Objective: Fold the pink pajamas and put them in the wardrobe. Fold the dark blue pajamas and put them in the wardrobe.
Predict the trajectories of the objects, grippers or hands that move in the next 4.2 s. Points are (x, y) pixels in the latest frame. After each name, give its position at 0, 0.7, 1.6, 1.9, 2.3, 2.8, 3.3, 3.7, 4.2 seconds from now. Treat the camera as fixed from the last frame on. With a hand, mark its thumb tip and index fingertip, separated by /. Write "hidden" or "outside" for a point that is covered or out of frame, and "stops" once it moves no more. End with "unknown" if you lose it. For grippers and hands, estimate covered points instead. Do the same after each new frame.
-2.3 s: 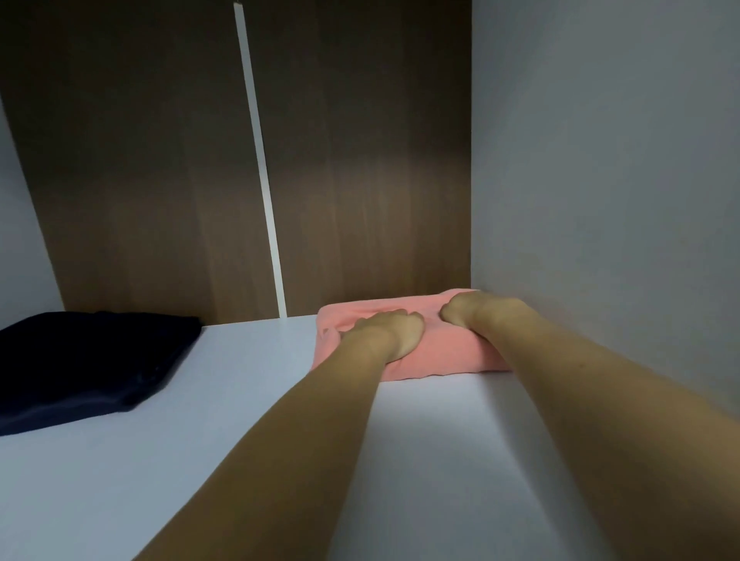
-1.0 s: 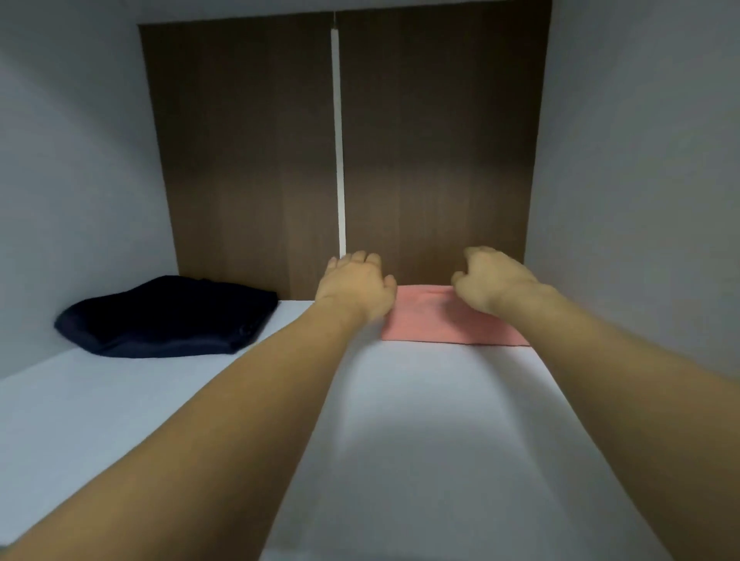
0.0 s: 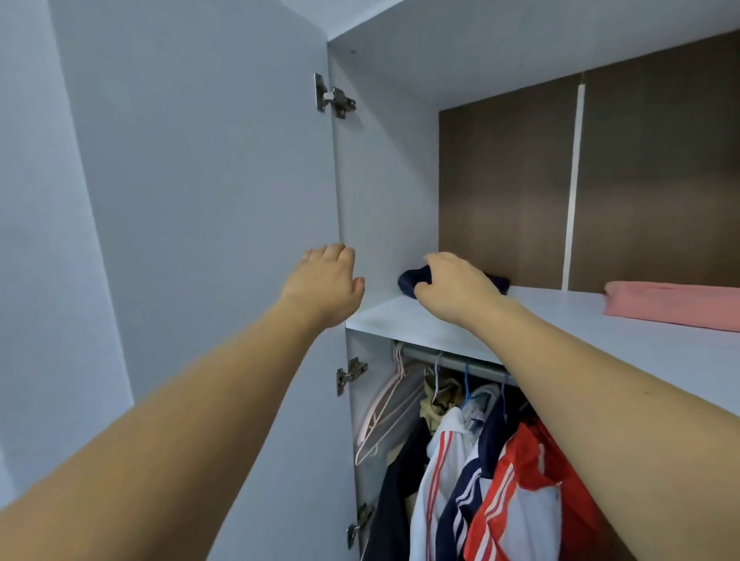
left hand: (359, 274)/(347, 252) outside unknown
right hand: (427, 284)/(429, 279) (35, 473)/(87, 388) unknown

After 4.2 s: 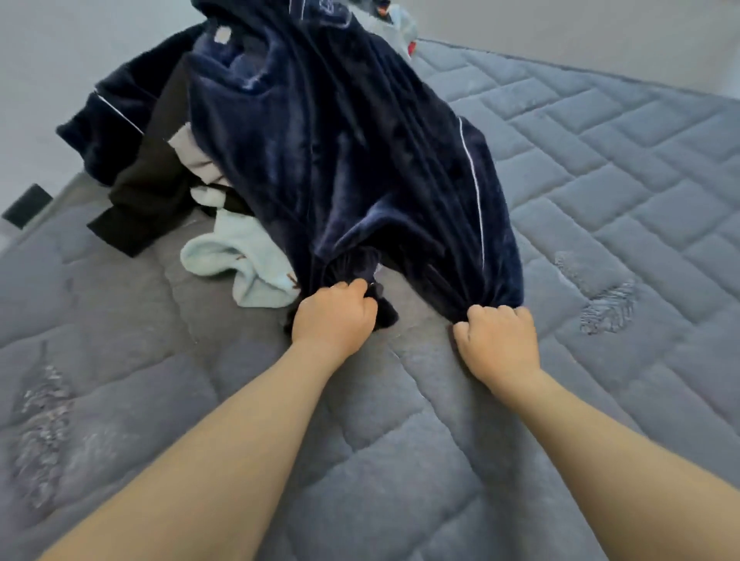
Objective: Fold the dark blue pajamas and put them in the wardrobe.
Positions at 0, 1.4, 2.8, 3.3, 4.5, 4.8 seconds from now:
dark blue velvet pajama top: (353, 168) outside hidden hidden outside outside
left hand: (363, 294)/(356, 301) outside unknown
right hand: (472, 336)/(480, 344) outside unknown

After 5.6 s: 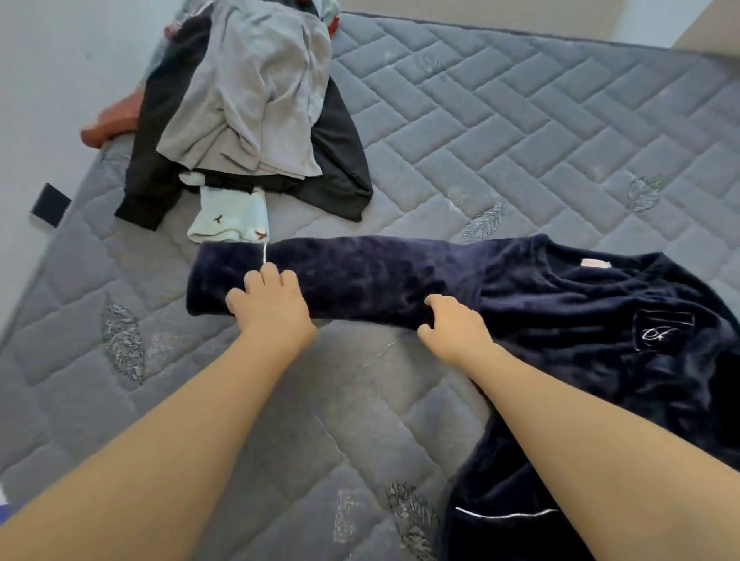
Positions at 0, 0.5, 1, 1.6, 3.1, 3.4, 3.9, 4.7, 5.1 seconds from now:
dark blue velvet pajama top: (590, 382) (589, 413) (609, 440) (559, 465) (685, 433) (623, 425) (545, 382) (526, 387) (462, 381)
left hand: (303, 314)/(285, 284) (513, 465)/(499, 478) (516, 485)/(518, 485) outside/(550, 538) outside (619, 361)/(607, 325) (511, 280)/(515, 248) (462, 291)/(459, 268) (307, 275)/(297, 289)
right hand: (426, 323)/(428, 300) (629, 473)/(684, 485) (653, 526)/(642, 520) outside outside (727, 395)/(720, 363) (596, 306)/(603, 272) (540, 319)/(550, 289) (429, 309)/(456, 276)

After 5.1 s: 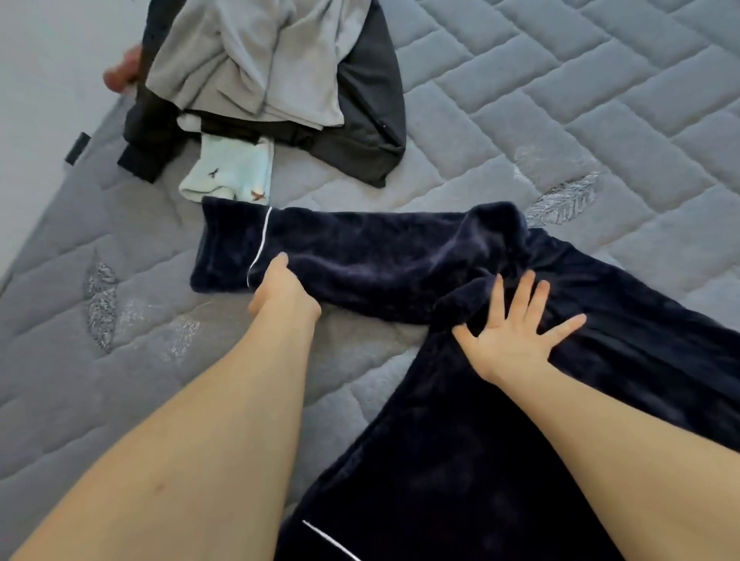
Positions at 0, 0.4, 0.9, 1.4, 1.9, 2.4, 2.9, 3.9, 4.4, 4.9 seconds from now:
dark blue velvet pajama top: (486, 428) (527, 451) (695, 530) outside outside outside outside outside outside (729, 559)
left hand: (292, 250)/(283, 266) (351, 178)/(322, 174) outside outside outside outside outside (400, 448)/(388, 444) (518, 451)/(507, 412) (601, 382)/(538, 391)
right hand: (455, 315)/(504, 273) (499, 334)/(511, 289) outside outside outside unknown

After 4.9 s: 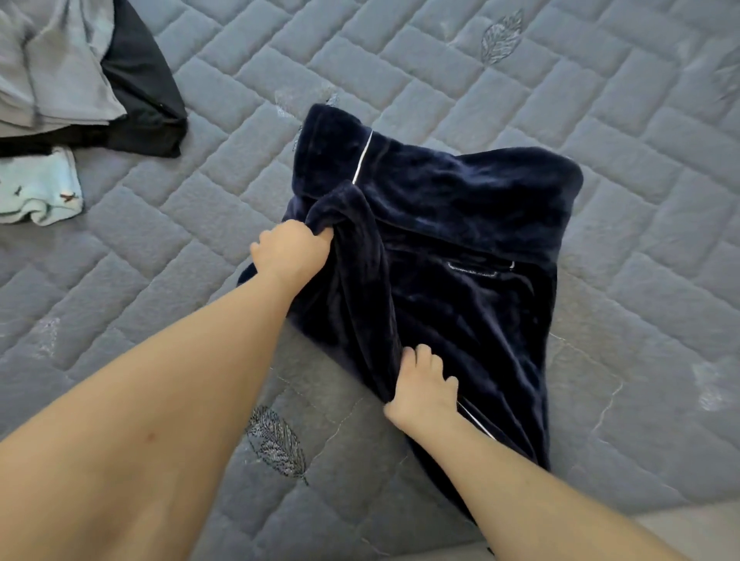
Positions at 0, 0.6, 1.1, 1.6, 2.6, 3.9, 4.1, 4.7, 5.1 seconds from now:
dark blue velvet pajama top: (428, 295) (415, 211) (433, 210) (403, 227) (380, 205) outside outside (520, 296) (486, 299)
left hand: (325, 223)/(304, 249) (263, 112)/(257, 120) (365, 183)/(345, 142) (336, 213)/(287, 197) (337, 217)/(286, 204) unknown
right hand: (390, 403)/(408, 349) (507, 162)/(509, 148) (590, 140)/(585, 123) (314, 159)/(339, 100) (304, 170)/(281, 137) unknown

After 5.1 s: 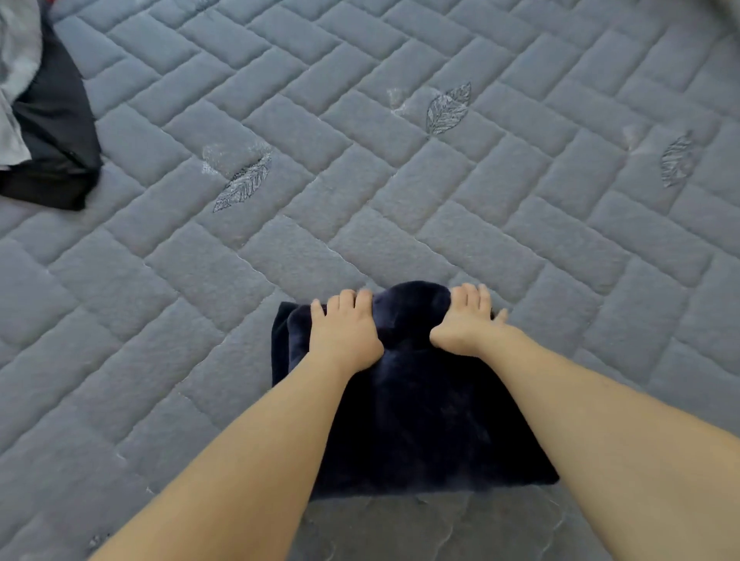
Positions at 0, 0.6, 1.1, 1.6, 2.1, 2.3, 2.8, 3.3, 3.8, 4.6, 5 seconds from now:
dark blue velvet pajama top: (410, 399) (405, 417) hidden hidden hidden hidden hidden hidden hidden hidden hidden
left hand: (367, 335)/(366, 299) (356, 333)/(351, 328) unknown
right hand: (447, 338)/(452, 294) (448, 366)/(440, 350) unknown

